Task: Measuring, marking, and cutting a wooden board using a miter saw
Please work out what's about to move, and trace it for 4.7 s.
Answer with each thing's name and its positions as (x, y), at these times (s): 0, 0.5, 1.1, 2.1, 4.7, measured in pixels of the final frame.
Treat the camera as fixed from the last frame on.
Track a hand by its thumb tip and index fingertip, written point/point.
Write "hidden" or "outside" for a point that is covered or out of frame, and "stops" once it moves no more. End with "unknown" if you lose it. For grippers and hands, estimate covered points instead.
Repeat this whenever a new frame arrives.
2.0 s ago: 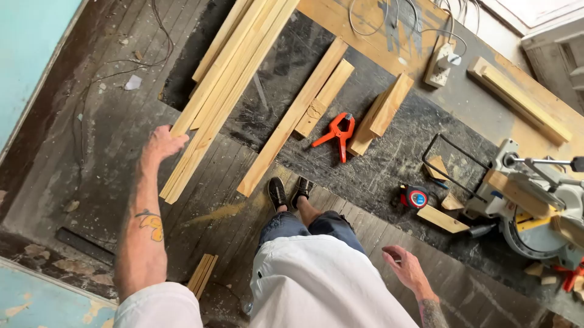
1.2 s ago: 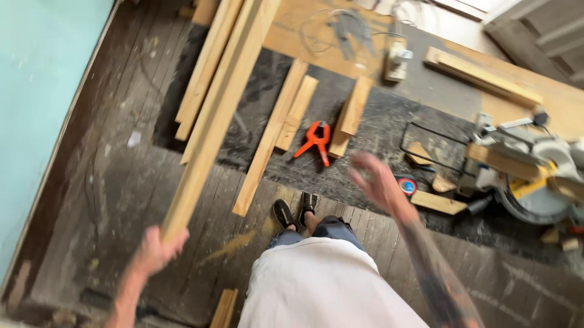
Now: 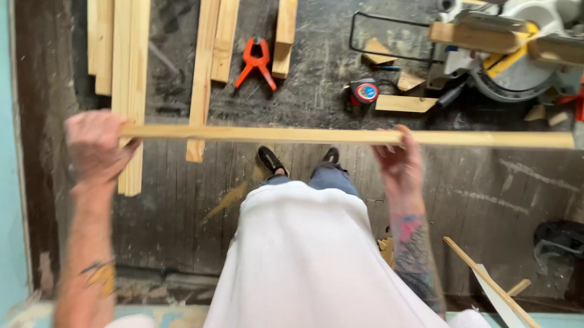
long pine board with mitered end: (338, 137) (411, 150) (458, 154) (476, 139) (482, 177)
left hand: (153, 127)/(124, 127) (242, 144)/(227, 127) (292, 145)/(273, 124) (326, 110)/(308, 92) unknown
right hand: (404, 134)/(399, 129) (507, 148)/(493, 147) (544, 151)/(523, 152) (569, 161)/(560, 151) (431, 207)/(423, 190)

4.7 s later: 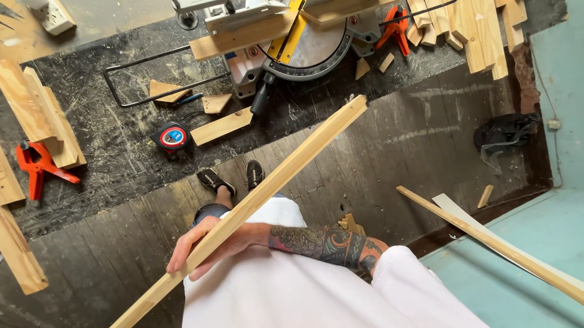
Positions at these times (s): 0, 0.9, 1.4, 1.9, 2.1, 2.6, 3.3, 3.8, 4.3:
long pine board with mitered end: (228, 225) (242, 170) (252, 155) (230, 151) (224, 153) (223, 154) (212, 155) stops
red and black tape measure: (172, 138) (172, 138) (172, 138) (172, 138) (172, 138) (172, 138) (165, 140) (120, 163) (105, 196)
right hand: (196, 280)/(178, 267) (345, 127)/(340, 115) (305, 129)/(305, 129) (274, 123)/(281, 128) (267, 127)/(274, 130) (263, 127)/(269, 134) (184, 149)/(149, 132) (134, 177)/(99, 155) (78, 209)/(69, 199)

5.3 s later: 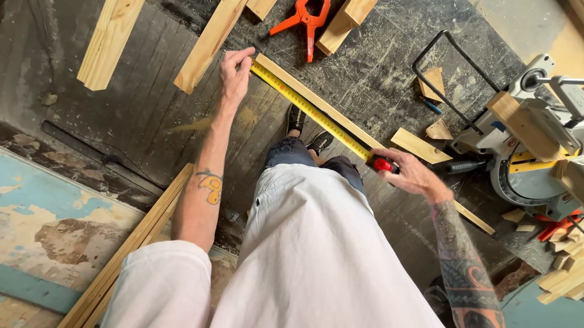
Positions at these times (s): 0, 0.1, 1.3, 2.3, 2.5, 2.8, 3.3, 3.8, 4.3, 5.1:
red and black tape measure: (382, 164) (386, 158) (388, 150) (389, 149) (389, 147) (388, 147) (384, 149) (435, 194) (514, 247) (496, 236)
left hand: (247, 58)/(253, 51) (252, 55)/(251, 47) (277, 81)/(272, 57) (268, 63)/(257, 46) (268, 64)/(257, 47) (269, 77)/(270, 51) (356, 131)/(356, 132) (340, 124)/(346, 123) (328, 119)/(330, 112) (309, 102)/(319, 96)
right hand: (379, 173)/(370, 153) (382, 166)/(372, 147) (386, 156)/(373, 142) (386, 154)/(375, 141) (385, 153)/(375, 141) (387, 154)/(376, 139) (387, 159)/(380, 140) (454, 216)/(450, 192) (513, 258)/(517, 236) (513, 253)/(515, 232)

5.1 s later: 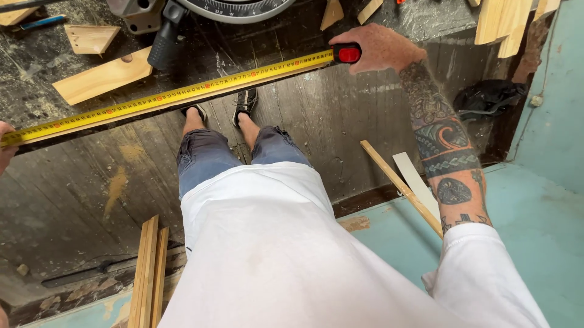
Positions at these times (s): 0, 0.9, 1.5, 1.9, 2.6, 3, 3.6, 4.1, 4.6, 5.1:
red and black tape measure: (347, 54) (342, 54) (342, 52) (340, 56) (339, 59) (339, 57) (338, 58) (333, 56) (340, 51) (349, 51)
left hand: (25, 135)/(22, 122) (25, 139)/(20, 126) (18, 145)/(17, 132) (19, 146)/(17, 134) (17, 144)/(15, 132) (16, 145)/(14, 133) (17, 146)/(13, 133) (219, 90)/(220, 71) (271, 73)/(296, 60) (270, 74)/(299, 61)
right hand: (349, 67)/(331, 40) (346, 68)/(327, 40) (340, 65)/(330, 38) (338, 71)/(329, 44) (329, 67)/(326, 50) (331, 65)/(326, 49) (327, 67)/(329, 52) (322, 66)/(325, 51) (326, 57)/(329, 48) (343, 65)/(337, 41)

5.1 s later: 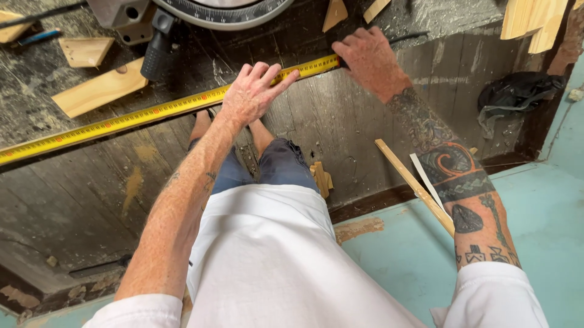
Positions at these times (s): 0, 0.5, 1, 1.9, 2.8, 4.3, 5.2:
red and black tape measure: (352, 58) (358, 56) (364, 54) stops
blue mechanical pencil: (38, 37) (38, 37) (44, 39) (322, 93) (338, 84) stops
left hand: (269, 85)/(297, 72) (274, 87)/(290, 76) (260, 100)/(272, 88) (279, 90)/(288, 88) (282, 85)/(305, 74) stops
right hand: (346, 72)/(340, 48) (287, 69)/(279, 53) (56, 45)/(53, 36) (302, 86)/(301, 90) (329, 81)/(328, 79) stops

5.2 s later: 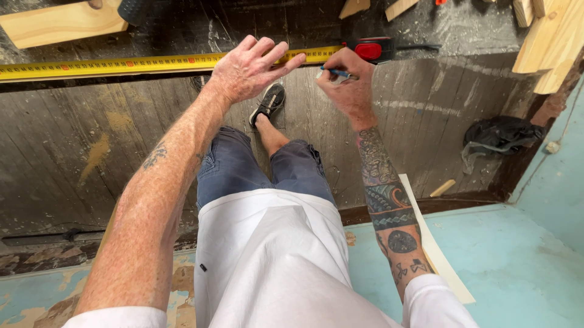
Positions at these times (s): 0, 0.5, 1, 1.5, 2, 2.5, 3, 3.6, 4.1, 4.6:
long pine board with mitered end: (123, 72) (123, 72) (123, 72) (123, 72) (123, 72) (123, 72) (111, 91) (140, 67) (143, 63) (148, 68)
red and black tape measure: (371, 50) (362, 56) (350, 64) (29, 78) outside outside outside hidden hidden hidden
blue mechanical pencil: (339, 73) (377, 57) (270, 51) (118, 43) outside hidden hidden (364, 74) (343, 57) (340, 56)
left hand: (274, 65)/(303, 58) (268, 68)/(302, 59) (193, 58)/(190, 42) (14, 67)/(14, 51) outside outside (131, 92)/(140, 71) (271, 65)/(286, 47) (280, 76)/(286, 36) (271, 73)/(285, 38)
right hand: (328, 73)/(328, 70) (359, 70)/(358, 44) (335, 102)/(342, 55) (14, 107)/(24, 67) outside outside outside (337, 66)/(340, 62) (329, 54)/(331, 51) (327, 50)/(329, 48)

